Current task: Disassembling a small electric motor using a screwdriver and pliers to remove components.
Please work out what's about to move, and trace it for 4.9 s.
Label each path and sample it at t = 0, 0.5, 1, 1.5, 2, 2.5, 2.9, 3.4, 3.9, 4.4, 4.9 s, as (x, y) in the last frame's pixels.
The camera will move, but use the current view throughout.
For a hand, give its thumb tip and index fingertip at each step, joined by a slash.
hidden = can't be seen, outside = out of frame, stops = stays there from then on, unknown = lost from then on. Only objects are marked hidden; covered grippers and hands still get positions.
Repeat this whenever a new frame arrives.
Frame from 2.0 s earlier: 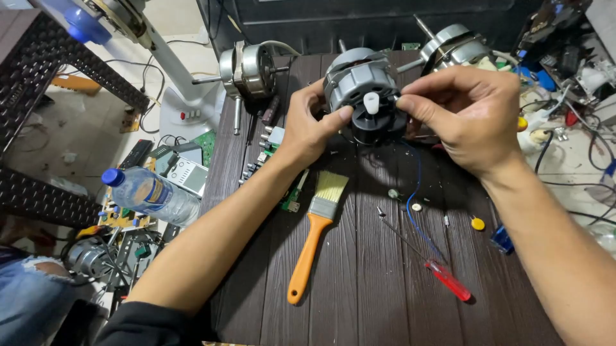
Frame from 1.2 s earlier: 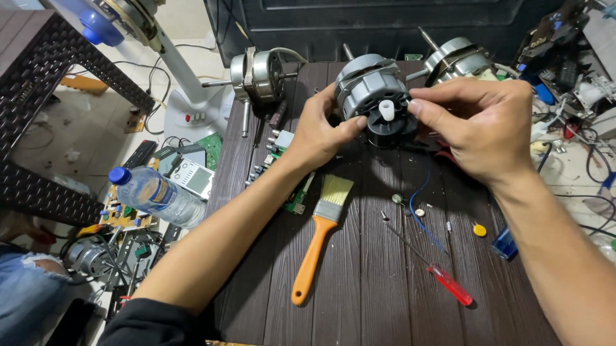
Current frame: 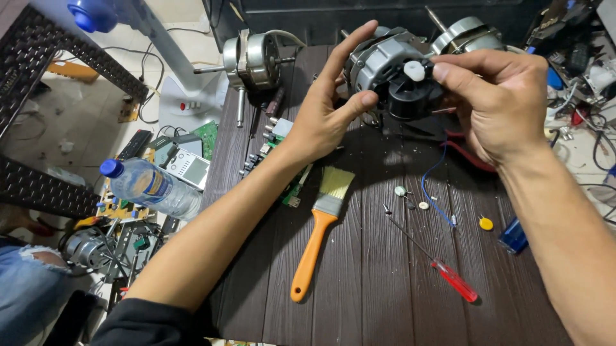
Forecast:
grey fan motor with black gearbox: (393, 73) (390, 77) (387, 79) (388, 81) (389, 82) (375, 69) (379, 73) (389, 78) stops
small metal screw: (430, 62) (423, 72) (421, 77) (424, 78) (423, 82) (445, 73) (444, 70) (428, 82) stops
left hand: (383, 101)/(372, 30) (376, 99)/(375, 34) (374, 101)/(371, 35) (378, 108)/(372, 36) (378, 111)/(370, 39) (360, 87)/(359, 26) (363, 92)/(363, 28) (377, 95)/(374, 28) (378, 102)/(376, 33) (379, 102)/(378, 34) (382, 105)/(378, 37)
right hand: (442, 71)/(439, 60) (433, 78)/(431, 66) (431, 82)/(432, 76) (437, 82)/(437, 80) (432, 89)/(431, 86) (447, 84)/(455, 77) (448, 85)/(448, 63) (441, 93)/(434, 81) (436, 89)/(432, 77) (433, 88)/(432, 69) (437, 91)/(436, 90)

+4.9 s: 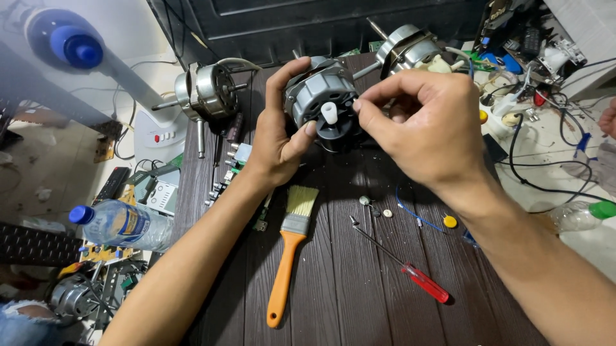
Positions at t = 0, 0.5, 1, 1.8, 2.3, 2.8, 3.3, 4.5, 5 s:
small red-handled screwdriver: (412, 272) (412, 272) (412, 272) (412, 272) (413, 278) (461, 240) (459, 195) (415, 152) (411, 136)
left hand: (319, 127)/(303, 63) (320, 128)/(303, 65) (317, 127)/(298, 65) (309, 124)/(291, 63) (312, 125)/(295, 63) (315, 129)/(298, 65) (313, 133)/(296, 70) (311, 128)/(291, 68) (311, 128)/(289, 71)
right hand: (364, 108)/(363, 106) (364, 106)/(363, 101) (360, 101)/(360, 96) (416, 74)/(413, 61) (413, 300)/(412, 261) (470, 259)/(472, 228) (457, 202)/(467, 176) (419, 169)/(434, 140) (416, 130)/(454, 151)

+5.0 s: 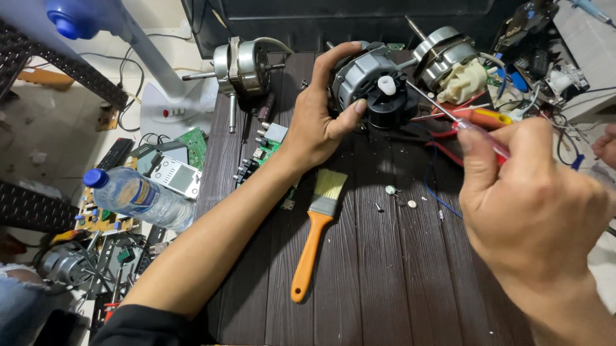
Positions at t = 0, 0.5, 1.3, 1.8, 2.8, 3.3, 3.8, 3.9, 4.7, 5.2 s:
grey fan motor with black gearbox: (373, 85) (371, 83) (364, 78) (356, 71) (354, 73) (358, 73) (359, 72) (360, 74) (355, 67) (356, 67)
small red-handled screwdriver: (465, 127) (462, 92) (454, 104) (440, 101) (450, 95) (455, 91) (458, 93) (466, 92) (451, 89) (445, 95)
left hand: (365, 109)/(355, 48) (363, 102)/(349, 47) (356, 95)/(340, 45) (350, 90)/(332, 41) (348, 91)/(332, 38) (352, 90)/(335, 41) (351, 90)/(336, 38) (350, 91)/(335, 39) (346, 85)/(330, 34) (352, 87)/(332, 35)
right hand: (474, 121)/(509, 145) (469, 94)/(532, 39) (450, 98)/(479, 73) (441, 117)/(482, 85) (458, 84)/(485, 121) (459, 97)/(497, 72) (449, 89)/(479, 101) (456, 86)/(491, 87) (453, 103)/(494, 64) (452, 94)/(479, 93)

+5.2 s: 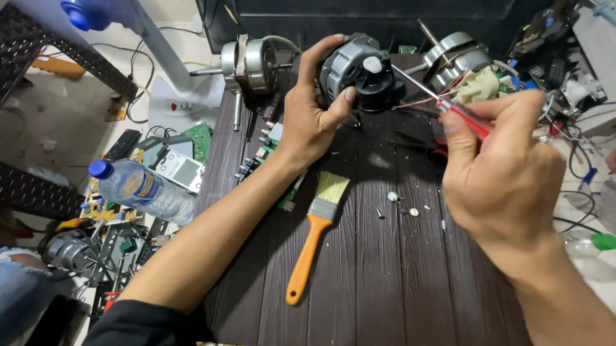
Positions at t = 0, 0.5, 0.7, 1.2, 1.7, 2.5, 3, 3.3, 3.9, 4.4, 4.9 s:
small red-handled screwdriver: (450, 108) (431, 205) (424, 239) (405, 233) (453, 127) (408, 128) (404, 132) (405, 139) (434, 134) (439, 101) (447, 105)
small metal screw: (379, 213) (379, 213) (379, 213) (379, 220) (398, 109) hidden hidden hidden hidden hidden hidden
left hand: (356, 93)/(338, 40) (363, 97)/(343, 38) (366, 95)/(341, 36) (364, 91)/(343, 34) (361, 86)/(334, 30) (359, 84)/(331, 32) (356, 82)/(331, 32) (359, 115)/(335, 34) (364, 112)/(329, 39) (361, 101)/(319, 39) (363, 102)/(322, 38)
right hand: (458, 106)/(485, 107) (497, 177)/(488, 175) (398, 235)/(390, 221) (403, 231)/(382, 219) (409, 115)/(408, 110) (387, 105)/(383, 101) (391, 107)/(389, 106) (394, 118)/(393, 119) (414, 128)/(426, 107) (438, 97)/(449, 95) (456, 110)/(460, 87)

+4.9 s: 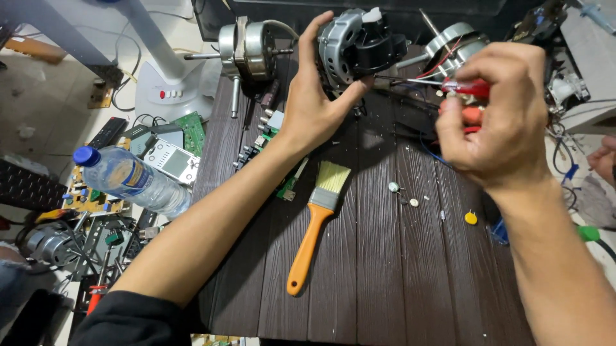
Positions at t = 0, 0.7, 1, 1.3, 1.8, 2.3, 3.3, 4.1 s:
right hand: (463, 92)/(470, 66) (445, 76)/(466, 68) (469, 80)/(488, 55) (464, 73)/(492, 48) (455, 75)/(477, 70) (451, 76)/(477, 82) (450, 73)/(477, 96) (452, 84)/(456, 78)

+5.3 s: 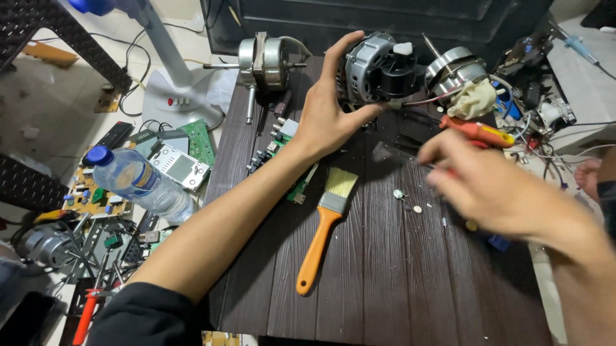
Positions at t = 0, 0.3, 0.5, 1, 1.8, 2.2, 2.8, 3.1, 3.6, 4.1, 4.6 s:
grey fan motor with black gearbox: (382, 68) (382, 68) (385, 70) (389, 68) (373, 69) (372, 70) (365, 65) (359, 83) (369, 66) (366, 66) (379, 73)
small red-handled screwdriver: (447, 175) (386, 174) (364, 169) (382, 160) (402, 90) (390, 107) (384, 122) (394, 113) (413, 98) (410, 99) (442, 130)
left hand: (376, 112)/(357, 35) (377, 106)/(357, 34) (380, 111)/(360, 35) (385, 108)/(359, 32) (384, 111)/(358, 36) (385, 111)/(358, 34) (381, 113)/(362, 36) (381, 111)/(359, 37) (383, 106)/(354, 34) (380, 106)/(351, 35) (385, 97)/(365, 42)
right hand: (439, 178)/(430, 167) (384, 174)/(376, 165) (352, 164)/(349, 156) (372, 141)/(365, 132) (405, 73)/(403, 68) (391, 77)/(389, 78) (389, 81)/(394, 80) (389, 78)/(385, 56) (392, 73)/(395, 81) (377, 66)/(385, 70) (416, 109)/(407, 70)

